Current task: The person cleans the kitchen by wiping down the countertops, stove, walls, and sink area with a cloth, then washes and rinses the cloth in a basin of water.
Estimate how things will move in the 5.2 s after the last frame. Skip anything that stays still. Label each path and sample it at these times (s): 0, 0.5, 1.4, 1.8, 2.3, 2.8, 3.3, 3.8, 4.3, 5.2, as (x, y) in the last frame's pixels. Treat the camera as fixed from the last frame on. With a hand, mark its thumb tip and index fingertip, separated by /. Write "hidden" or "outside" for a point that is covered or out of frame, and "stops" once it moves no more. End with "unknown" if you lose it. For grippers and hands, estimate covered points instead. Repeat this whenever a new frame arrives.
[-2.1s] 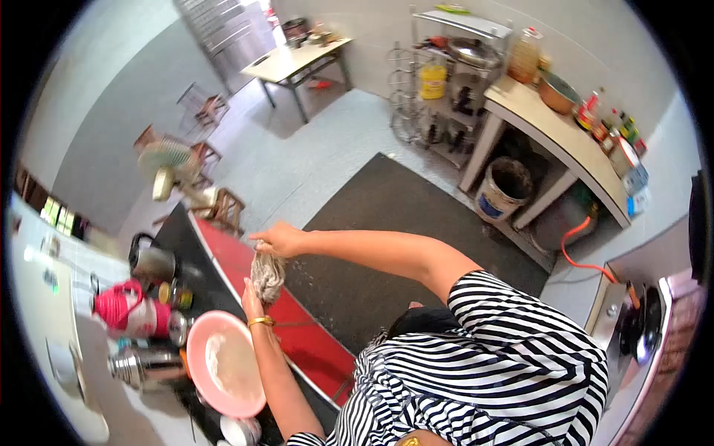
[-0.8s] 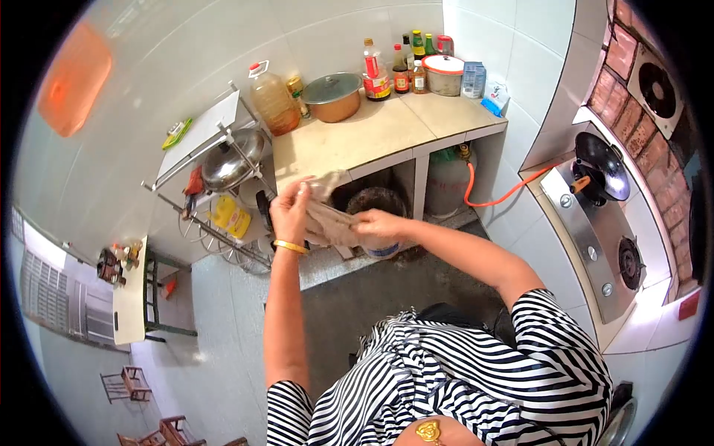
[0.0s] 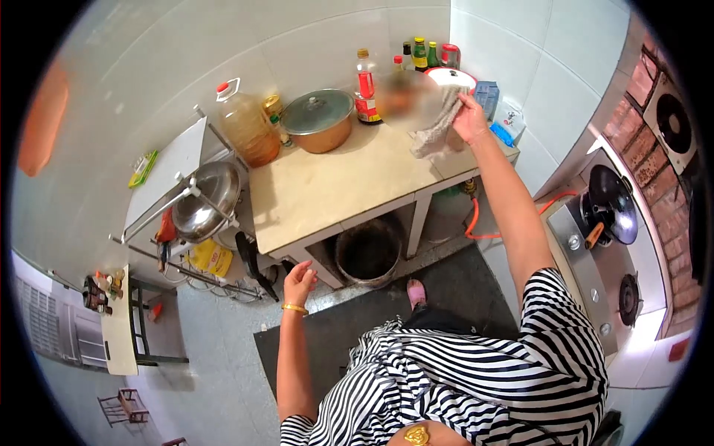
beige cleaning cloth: (435, 123) (439, 146) (400, 127) (370, 141) (318, 179) (261, 177) (272, 242) (374, 162) (272, 187) (435, 160)
left hand: (312, 269)/(312, 262) (345, 204)/(334, 190) (346, 201)/(334, 188) (346, 199)/(334, 187) (314, 242)/(310, 226) (277, 324)/(270, 313) (279, 310)/(274, 299) (265, 312)/(261, 300) (258, 309)/(256, 298) (274, 258)/(277, 250)
right hand: (461, 93)/(453, 87) (421, 159)/(420, 145) (388, 136)/(390, 124) (361, 153)/(358, 140) (310, 199)/(306, 185) (250, 194)/(246, 185) (281, 258)/(270, 251) (367, 172)/(372, 157) (260, 205)/(257, 193) (416, 167)/(423, 155)

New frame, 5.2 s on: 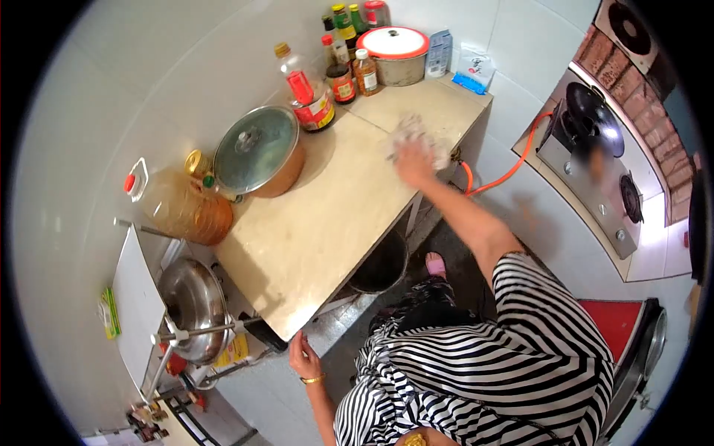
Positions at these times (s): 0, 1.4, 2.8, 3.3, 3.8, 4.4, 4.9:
beige cleaning cloth: (416, 144) (553, 219) (639, 232) (625, 224) (615, 204) (643, 260) (613, 191)
left hand: (303, 339)/(301, 330) (455, 221)/(462, 208) (566, 230)/(569, 223) (545, 244)/(547, 234) (531, 257)/(531, 246) (524, 248)/(523, 242) (531, 254)/(530, 247)
right hand: (399, 160)/(400, 143) (558, 209)/(553, 207) (639, 228)/(639, 230) (621, 227)/(620, 226) (615, 203)/(613, 203) (644, 249)/(643, 253) (607, 200)/(609, 189)

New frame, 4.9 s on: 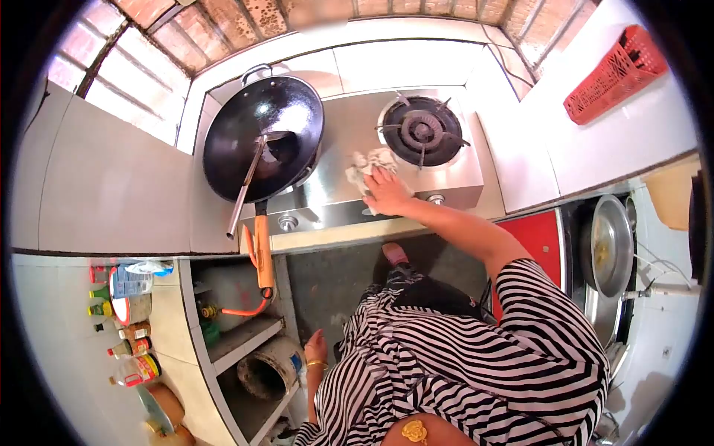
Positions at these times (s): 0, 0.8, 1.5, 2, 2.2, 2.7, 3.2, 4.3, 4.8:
beige cleaning cloth: (371, 171) (371, 99) (343, 158) (266, 213) (237, 214) (329, 185) (364, 104) (347, 140) (363, 171)
left hand: (322, 339)/(321, 329) (337, 362)/(332, 356) (322, 361)/(318, 353) (345, 397)/(343, 395) (359, 407)/(357, 405) (330, 373)/(325, 369) (335, 366)/(330, 362) (330, 363)/(328, 358) (321, 308)/(321, 293)
right hand: (367, 198)/(364, 174) (354, 105)/(364, 90) (336, 179)/(325, 165) (271, 227)/(258, 224) (244, 226)/(233, 222) (341, 194)/(327, 185) (352, 108)/(358, 99) (337, 161)/(333, 149) (364, 194)/(351, 181)

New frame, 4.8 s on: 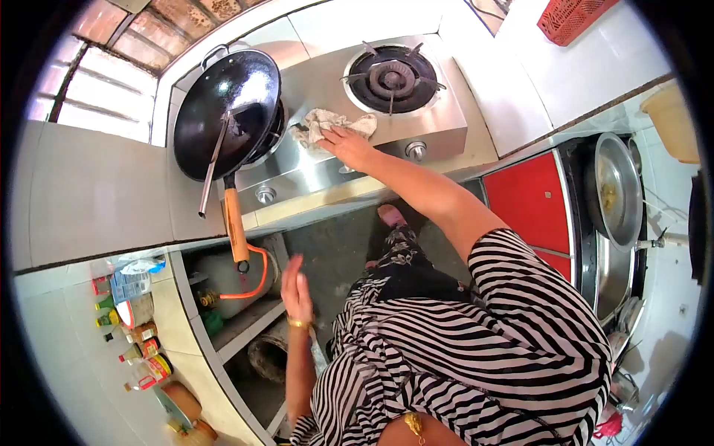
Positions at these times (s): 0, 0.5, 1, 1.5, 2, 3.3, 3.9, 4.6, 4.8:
beige cleaning cloth: (331, 128) (335, 127) (472, 111) (459, 84) (429, 35) (470, 106) (444, 173) (285, 214) (299, 211)
left hand: (300, 276)/(299, 260) (331, 173)/(326, 141) (303, 295)/(297, 283) (329, 287)/(324, 278) (349, 268)/(345, 268) (417, 120)/(425, 107) (304, 341)/(299, 333) (348, 379)/(342, 374) (355, 379)/(348, 374)
right hand: (336, 151)/(321, 140) (340, 148)/(327, 138) (486, 124)/(486, 113) (454, 109)/(453, 91) (424, 49)/(420, 37) (467, 125)/(464, 114) (431, 172)/(448, 163) (284, 222)/(280, 218) (308, 226)/(295, 217)

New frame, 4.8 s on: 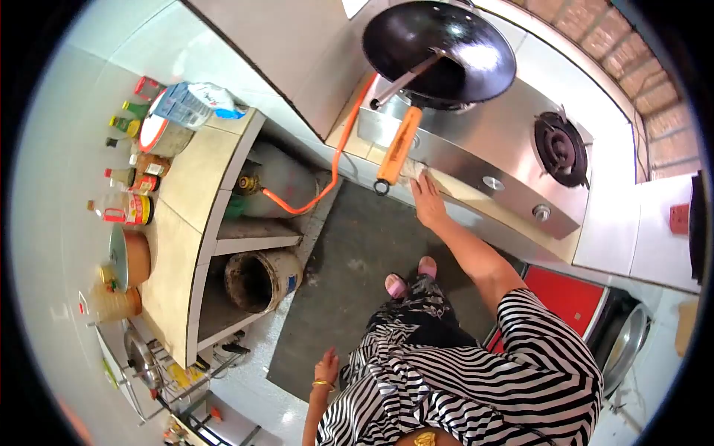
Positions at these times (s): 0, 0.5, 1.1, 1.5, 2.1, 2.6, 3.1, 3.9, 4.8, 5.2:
beige cleaning cloth: (422, 178) (367, 155) (367, 113) (372, 147) (380, 158) (492, 183) (493, 214) (605, 184) (604, 76) (635, 115)
left hand: (337, 358)/(332, 349) (305, 347)/(302, 339) (266, 306)/(268, 298) (257, 308)/(258, 302) (262, 299)/(263, 291) (277, 302)/(278, 292) (296, 292)/(299, 285) (325, 242)/(326, 229) (377, 227)/(375, 222) (384, 218)/(381, 214)
right hand: (418, 197)/(414, 181) (361, 165)/(362, 151) (371, 125)/(368, 116) (369, 161)/(365, 153) (394, 170)/(391, 164) (502, 193)/(505, 188) (503, 220)/(506, 217) (617, 189)/(619, 187) (593, 73)/(602, 76) (629, 113)/(633, 117)

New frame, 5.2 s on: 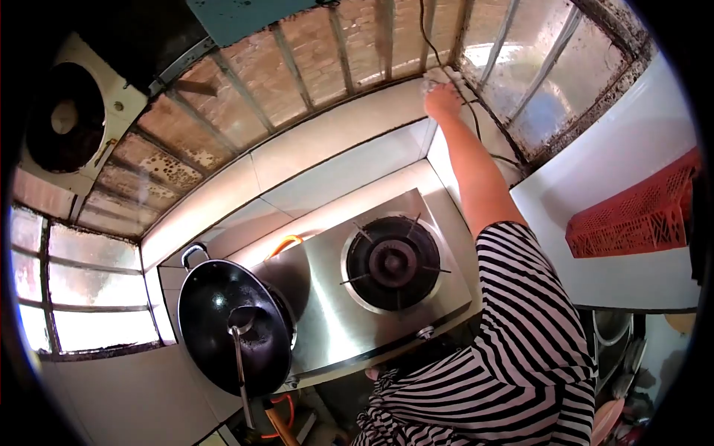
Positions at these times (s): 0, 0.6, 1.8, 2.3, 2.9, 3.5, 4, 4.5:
beige cleaning cloth: (440, 85) (496, 169) (281, 148) (176, 223) (156, 231) (151, 266) (159, 323) (154, 323)
left hand: (331, 411)/(328, 406) (342, 418)/(338, 413) outside outside (131, 444)/(115, 443) stops
right hand: (431, 94)/(440, 88) (473, 129)/(479, 131) (264, 153)/(270, 146) (174, 244)/(175, 238) (152, 257)/(146, 240) (151, 287)/(147, 284) (165, 337)/(165, 340) (143, 324)/(143, 325)

